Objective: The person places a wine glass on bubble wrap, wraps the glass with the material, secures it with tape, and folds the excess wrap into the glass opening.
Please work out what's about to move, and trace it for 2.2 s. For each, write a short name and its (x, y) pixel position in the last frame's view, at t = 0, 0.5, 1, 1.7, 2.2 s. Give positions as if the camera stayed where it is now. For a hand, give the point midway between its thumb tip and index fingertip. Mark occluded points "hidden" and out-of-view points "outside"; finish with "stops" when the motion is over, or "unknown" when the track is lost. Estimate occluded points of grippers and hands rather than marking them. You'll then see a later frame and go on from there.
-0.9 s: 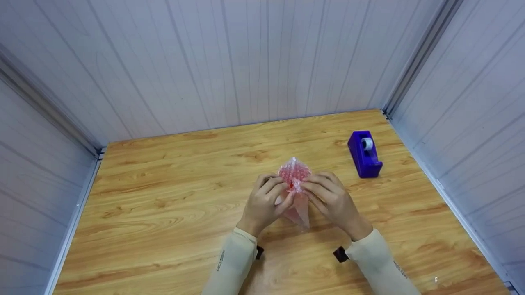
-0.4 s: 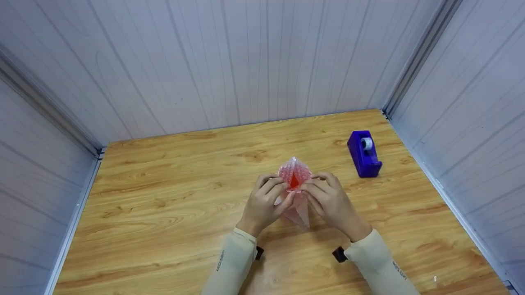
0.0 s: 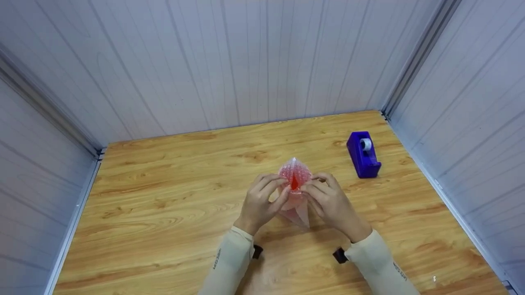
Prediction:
left hand: (286, 183) (292, 156) (296, 169) (290, 165) (290, 165)

